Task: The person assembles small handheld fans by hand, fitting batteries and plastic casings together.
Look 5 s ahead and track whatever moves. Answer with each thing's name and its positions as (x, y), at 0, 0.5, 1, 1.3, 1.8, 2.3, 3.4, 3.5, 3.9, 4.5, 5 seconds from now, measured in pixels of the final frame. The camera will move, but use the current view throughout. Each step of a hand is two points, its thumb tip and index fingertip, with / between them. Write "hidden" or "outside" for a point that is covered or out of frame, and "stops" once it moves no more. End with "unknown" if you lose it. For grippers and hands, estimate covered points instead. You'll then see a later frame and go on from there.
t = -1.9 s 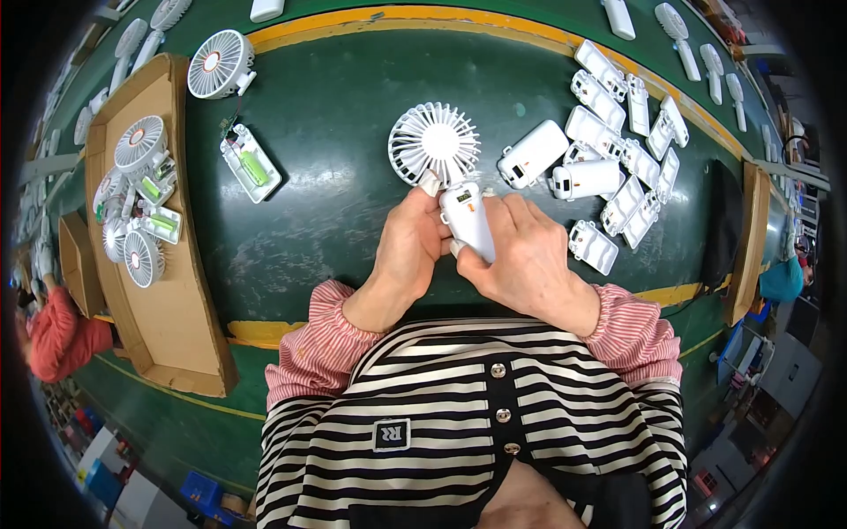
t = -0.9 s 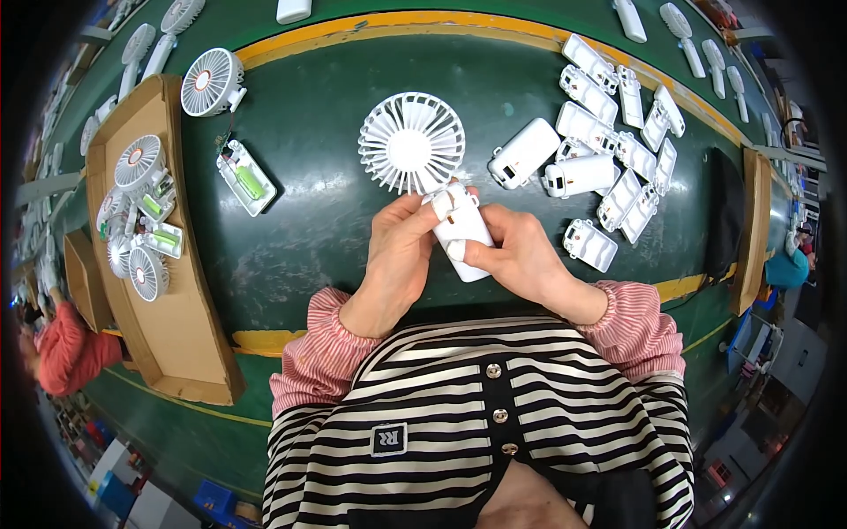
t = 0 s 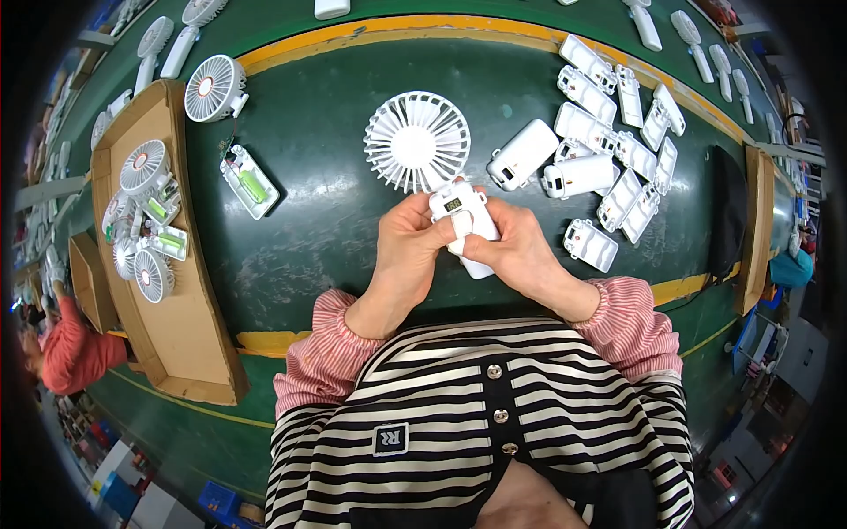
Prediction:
white handheld fan: (439, 184) (456, 155) (629, 8) outside (500, 102) (489, 121) (419, 157) (424, 157) (427, 153) (439, 168) (466, 266)
white handle cover with display window: (467, 230) (494, 190) (602, 56) (632, 18) (536, 165) (518, 184) (442, 203) (444, 204) (448, 199) (455, 220) (474, 317)
left hand: (461, 212)/(465, 185) (467, 202)/(467, 165) (444, 200)/(452, 180) (443, 199)/(450, 176) (534, 153)/(526, 109) (508, 166)/(508, 142) (428, 182)/(434, 167) (430, 181)/(436, 168) (435, 177)/(442, 167) (450, 201)/(457, 183) (468, 331)/(493, 264)
right hand: (458, 240)/(463, 225) (492, 207)/(487, 195) (639, 32)/(645, 18) (625, 32)/(638, 17) (524, 185)/(515, 142) (508, 197)/(499, 168) (596, 2)/(603, 3) (598, 1)/(602, 6) outside (454, 62)/(456, 21) (446, 187)/(430, 179)

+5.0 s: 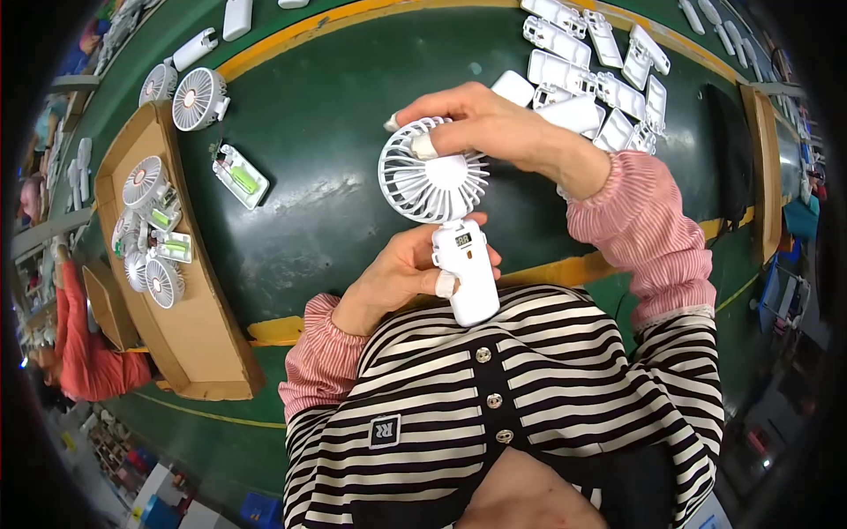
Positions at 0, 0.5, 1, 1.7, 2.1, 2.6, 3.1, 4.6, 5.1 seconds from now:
white handheld fan: (451, 220) (473, 228) (424, 172) (392, 170) (390, 172) (398, 168) (401, 166) (420, 152) (416, 151)
white handle cover with display window: (467, 272) (479, 272) (450, 213) (466, 168) (493, 139) (493, 139) (493, 139) (467, 202) (443, 190)
white plastic handle cover: (511, 91) (511, 91) (511, 91) (499, 102) (516, 59) stops
left hand: (460, 285)/(483, 218) (475, 282)/(491, 234) (456, 225)/(437, 173) (419, 204)/(425, 170) (395, 194)/(409, 177) (405, 192)/(414, 179) (405, 188)/(418, 180) (404, 157)/(435, 159) (389, 152)/(433, 153)
right hand: (418, 143)/(404, 142) (470, 121)/(470, 139) (441, 211)/(452, 180) (449, 167)/(477, 144) (433, 191)/(425, 169) (440, 187)/(426, 173) (438, 188)/(429, 176) (487, 233)/(492, 167) (462, 219)/(461, 167)

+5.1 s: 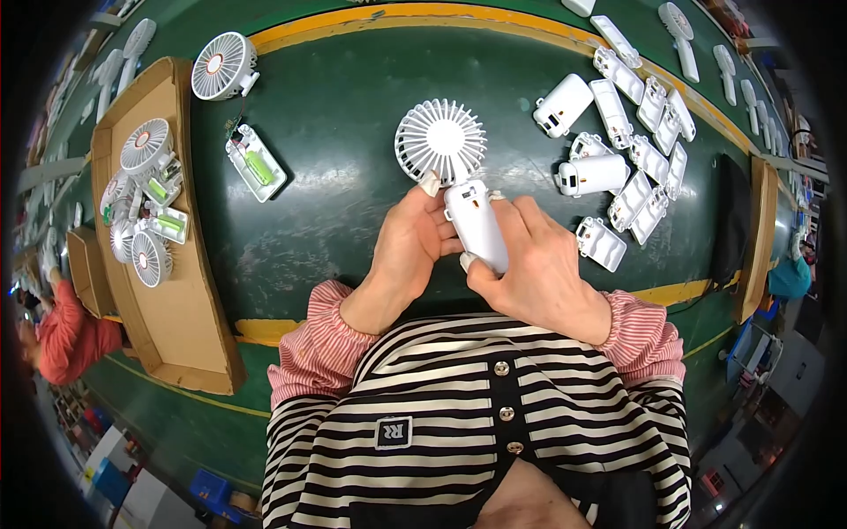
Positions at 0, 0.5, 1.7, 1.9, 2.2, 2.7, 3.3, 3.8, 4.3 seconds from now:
white handheld fan: (457, 181) (456, 177) (462, 178) (462, 181) (465, 177) (458, 172) outside (670, 40) (670, 40)
white handle cover with display window: (476, 227) (471, 223) (479, 233) (478, 236) (479, 230) (476, 222) outside hidden hidden
white plastic handle shell: hidden hidden hidden hidden hidden hidden (628, 44) (628, 44) (630, 67)
left hand: (427, 175)/(466, 182) (433, 172)/(468, 180) (457, 188)/(472, 190) (457, 191)/(471, 192) (459, 190)/(472, 185) (470, 203)/(474, 182) (445, 196)/(444, 169) (437, 192)/(440, 167) (500, 124)/(507, 98)
right hand: (487, 258)/(496, 207) (485, 254)/(490, 205) (469, 234)/(461, 237) (470, 237)/(462, 238) (464, 234)/(459, 225) (468, 229)/(461, 215) (454, 17)/outside outside (620, 57)/(613, 37)

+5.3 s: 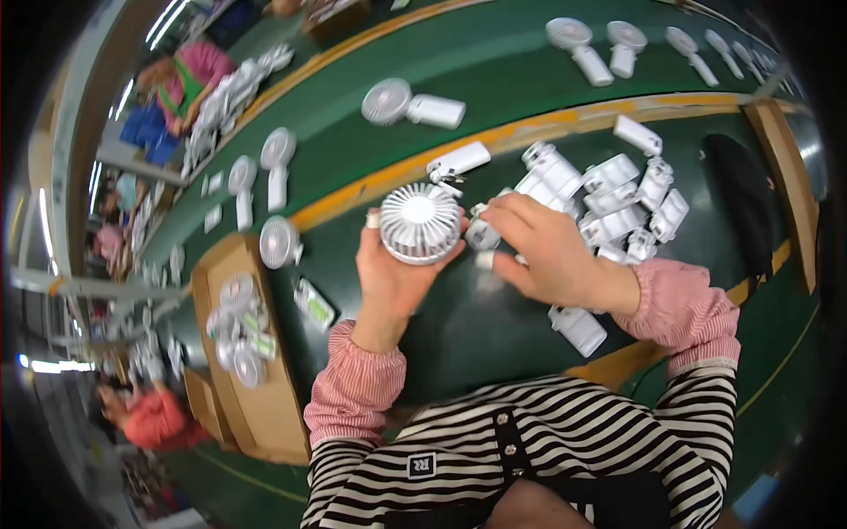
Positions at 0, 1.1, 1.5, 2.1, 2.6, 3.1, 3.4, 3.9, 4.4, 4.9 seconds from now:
round white fan head: (420, 222) (506, 324) (515, 299) (499, 210) (511, 208) (508, 236) (484, 253) (453, 254) (431, 239) (472, 247)
white handle casing with green battery: (459, 161) (456, 300) (441, 321) (439, 333) (452, 336) (456, 332) (468, 339) (451, 336) (437, 328) (463, 339)
small green circuit board: hidden hidden hidden (435, 314) (444, 315) (483, 344) (492, 343) (482, 337) (443, 314) (418, 312)
left hand: (373, 210)/(428, 192) (442, 301)/(476, 292) (410, 321)/(421, 306) (431, 357)/(415, 328) (454, 335)/(462, 316) (456, 325)/(454, 299) (472, 335)/(475, 311) (452, 313)/(459, 313) (409, 296)/(429, 298) (441, 307)/(456, 307)
right hand: (500, 261)/(487, 215) (518, 364)/(491, 321) (512, 343)/(499, 289) (486, 254)/(498, 213) (503, 210)/(503, 191) (479, 213)/(471, 212) (444, 234)/(445, 240) (425, 235)/(429, 235) (469, 322)/(456, 310) (449, 314)/(433, 300)

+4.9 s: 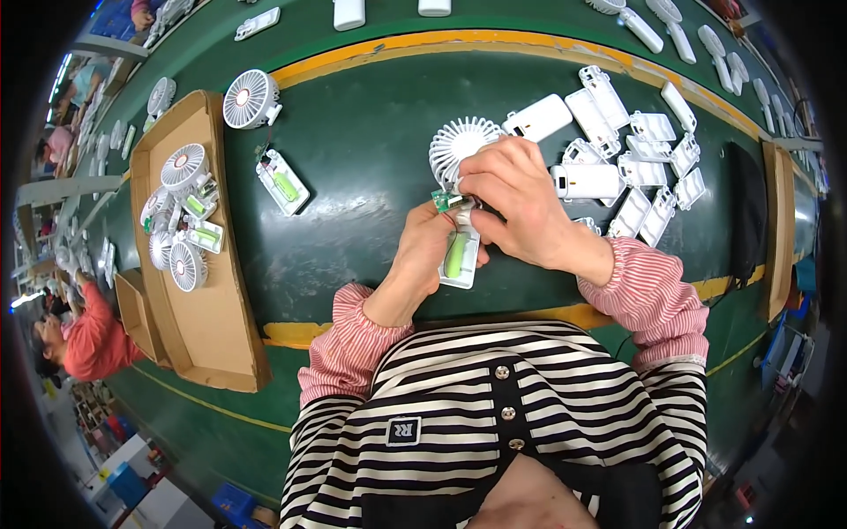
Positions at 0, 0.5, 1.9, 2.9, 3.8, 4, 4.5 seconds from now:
white handle casing with green battery: (459, 249) (456, 244) (474, 250) stops
small green circuit board: (445, 201) (460, 199) (469, 200) (467, 206) (469, 211) stops
left hand: (458, 203)/(475, 207) (447, 200)/(474, 209) (446, 197)/(478, 195) (444, 198)/(469, 199) (468, 225)/(478, 215) stops
right hand: (479, 212)/(471, 188) (486, 217)/(484, 202) (499, 206)/(493, 203) (496, 227)/(490, 215) (494, 236)/(489, 220) stops

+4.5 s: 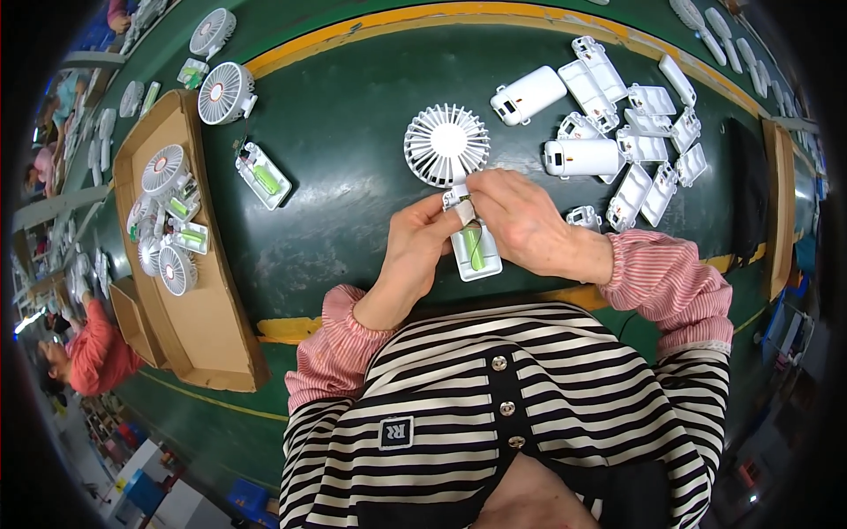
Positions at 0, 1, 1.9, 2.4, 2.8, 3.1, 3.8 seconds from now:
round white fan head: (446, 145) (449, 142) (446, 147) (446, 148) (447, 143) (412, 132) (411, 130)
white handle casing with green battery: (472, 235) (479, 231) (476, 235) (473, 238) (473, 236) (463, 216) (461, 219)
left hand: (465, 206)/(472, 198) (479, 226)/(483, 195) (469, 214)/(476, 200) (466, 213)/(475, 205) (459, 201)/(472, 196) (449, 197)/(456, 183) (438, 188)/(449, 174)
right hand: (487, 219)/(478, 200) (497, 208)/(485, 192) (496, 221)/(478, 202) (492, 222)/(491, 210) (489, 205)/(481, 197) (488, 198)/(477, 175) (455, 194)/(456, 163)

